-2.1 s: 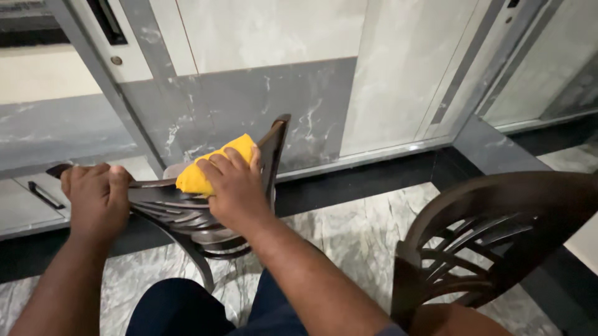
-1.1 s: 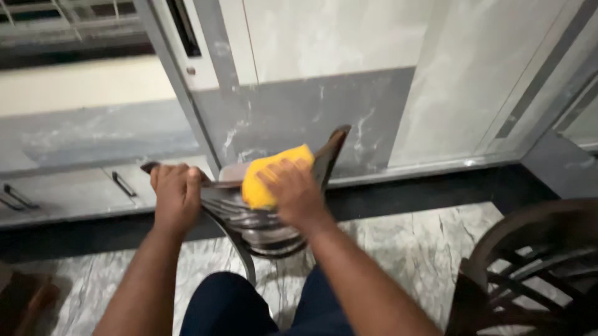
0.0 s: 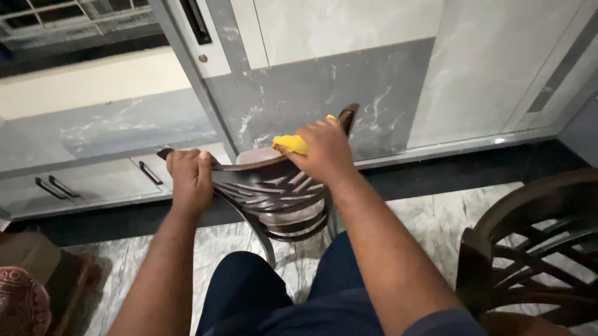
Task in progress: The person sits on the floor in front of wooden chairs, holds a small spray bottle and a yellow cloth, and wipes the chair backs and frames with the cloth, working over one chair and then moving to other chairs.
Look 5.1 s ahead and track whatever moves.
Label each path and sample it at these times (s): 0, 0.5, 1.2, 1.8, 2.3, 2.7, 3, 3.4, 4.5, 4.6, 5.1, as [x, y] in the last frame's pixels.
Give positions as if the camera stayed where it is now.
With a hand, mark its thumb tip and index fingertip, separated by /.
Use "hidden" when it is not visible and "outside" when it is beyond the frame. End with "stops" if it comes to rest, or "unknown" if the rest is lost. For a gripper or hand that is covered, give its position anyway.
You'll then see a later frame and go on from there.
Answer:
yellow cloth: [301, 140] [300, 143] [254, 161] [277, 151] [296, 144] [299, 139] [257, 156] [325, 127] [248, 157] [248, 157] [242, 157]
left hand: [205, 152]/[213, 165] [206, 152]/[214, 169] [207, 148]/[216, 164] [216, 148]/[218, 154] [216, 148]/[217, 153] [217, 149]/[220, 155] [217, 149]/[218, 156] [217, 148]/[218, 154] [278, 178]/[265, 143] [282, 176]/[268, 142] [276, 150]/[263, 156]
right hand: [277, 150]/[300, 144] [281, 156]/[298, 147] [243, 189]/[246, 155] [251, 171]/[269, 147] [285, 170]/[288, 139] [279, 161]/[288, 137] [238, 186]/[245, 152] [332, 149]/[319, 125] [279, 168]/[272, 141] [284, 159]/[284, 131] [282, 138]/[295, 151]

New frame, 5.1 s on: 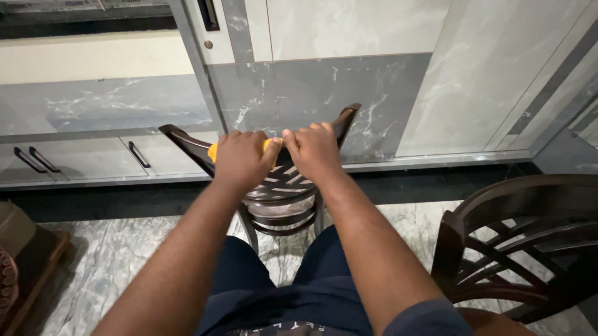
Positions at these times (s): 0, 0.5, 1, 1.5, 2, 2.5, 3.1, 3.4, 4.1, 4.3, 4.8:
yellow cloth: [243, 147] [224, 148] [214, 142] [198, 147] [236, 160] [219, 150] [210, 143] [203, 151] [215, 168] [186, 150] [212, 160]
left hand: [277, 143]/[263, 148] [255, 141]/[241, 155] [226, 136]/[217, 145] [227, 139]/[218, 140] [274, 158]/[257, 156] [247, 149]/[236, 153] [246, 152]/[219, 135] [235, 154]/[193, 145] [227, 163]/[232, 164] [198, 143]/[205, 145] [230, 157]/[213, 152]
right hand: [284, 133]/[294, 147] [285, 136]/[293, 146] [287, 137]/[293, 145] [288, 139]/[294, 148] [286, 149]/[297, 155] [282, 167]/[296, 152] [279, 165]/[293, 150] [278, 162]/[295, 149] stops

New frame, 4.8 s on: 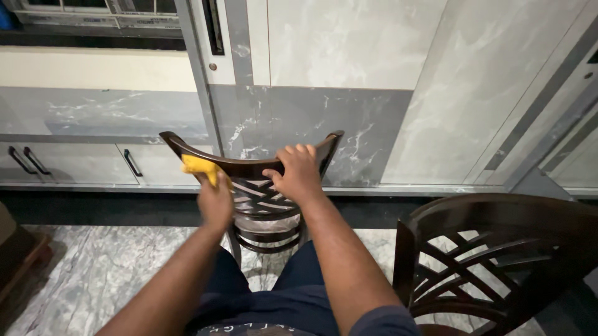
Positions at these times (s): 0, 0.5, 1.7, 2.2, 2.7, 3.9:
yellow cloth: [205, 169] [223, 181] [223, 180] [187, 165] [268, 195] [348, 173]
left hand: [222, 168]/[206, 162] [238, 183]/[235, 187] [239, 185]/[230, 183] [195, 162]/[199, 165] [273, 204]/[276, 205] [227, 117]/[227, 121]
right hand: [263, 173]/[279, 163] [264, 174]/[280, 163] [267, 173]/[283, 161] [265, 175]/[280, 163] [265, 175]/[279, 163] [352, 169]/[358, 165]

